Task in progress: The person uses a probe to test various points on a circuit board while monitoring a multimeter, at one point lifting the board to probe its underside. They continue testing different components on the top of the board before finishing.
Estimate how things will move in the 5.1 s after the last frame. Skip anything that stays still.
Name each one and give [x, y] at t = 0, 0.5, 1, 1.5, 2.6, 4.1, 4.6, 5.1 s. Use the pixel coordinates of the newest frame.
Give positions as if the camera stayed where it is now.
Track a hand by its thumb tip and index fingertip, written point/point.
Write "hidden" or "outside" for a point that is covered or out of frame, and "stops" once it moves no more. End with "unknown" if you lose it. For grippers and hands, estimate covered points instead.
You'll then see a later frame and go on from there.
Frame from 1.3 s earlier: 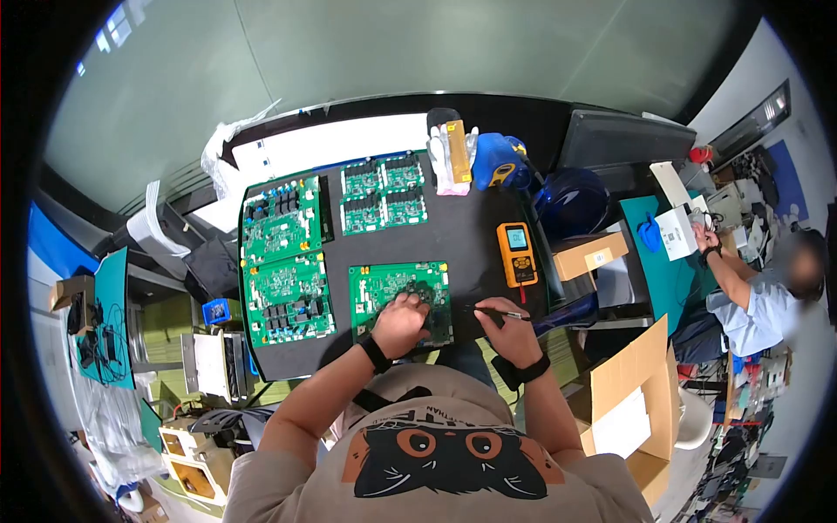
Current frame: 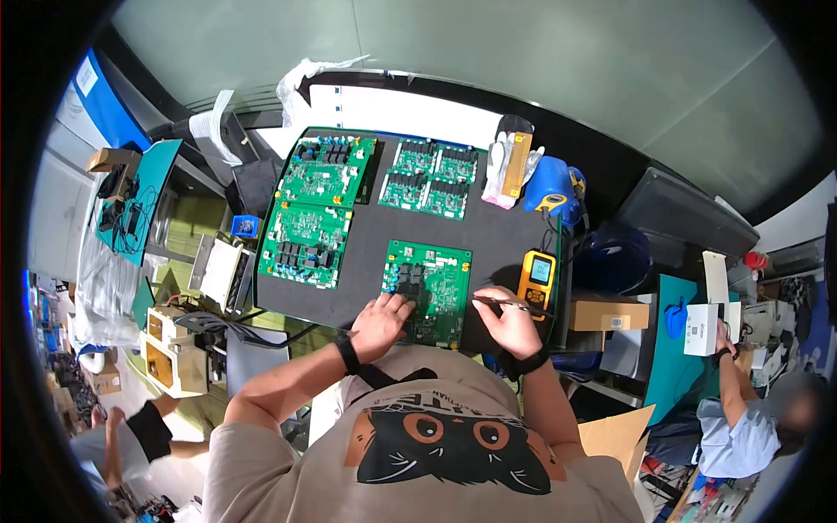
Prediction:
pen-shaped test probe: [502, 303] [473, 300] [454, 292] [446, 290] [462, 289] [470, 289] [463, 267] [461, 265]
left hand: [400, 336]/[411, 307] [397, 334]/[409, 302] [388, 319]/[402, 289] [388, 320]/[386, 286] [389, 319]/[392, 284] [400, 307]/[386, 287] [400, 311]/[385, 286] unknown
right hand: [477, 304]/[478, 297] [449, 304]/[450, 297] [433, 298]/[433, 291] [427, 295]/[426, 291] [442, 295]/[442, 290] [448, 295]/[448, 288] [444, 269]/[446, 265] [442, 267]/[443, 264]

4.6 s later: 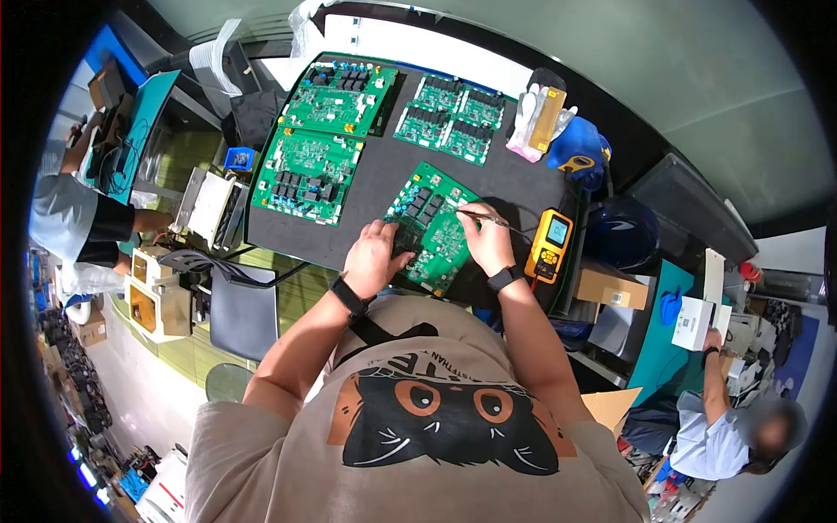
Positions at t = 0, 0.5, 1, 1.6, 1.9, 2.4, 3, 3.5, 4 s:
pen-shaped test probe: [481, 216] [480, 213] [477, 209] [473, 203] stops

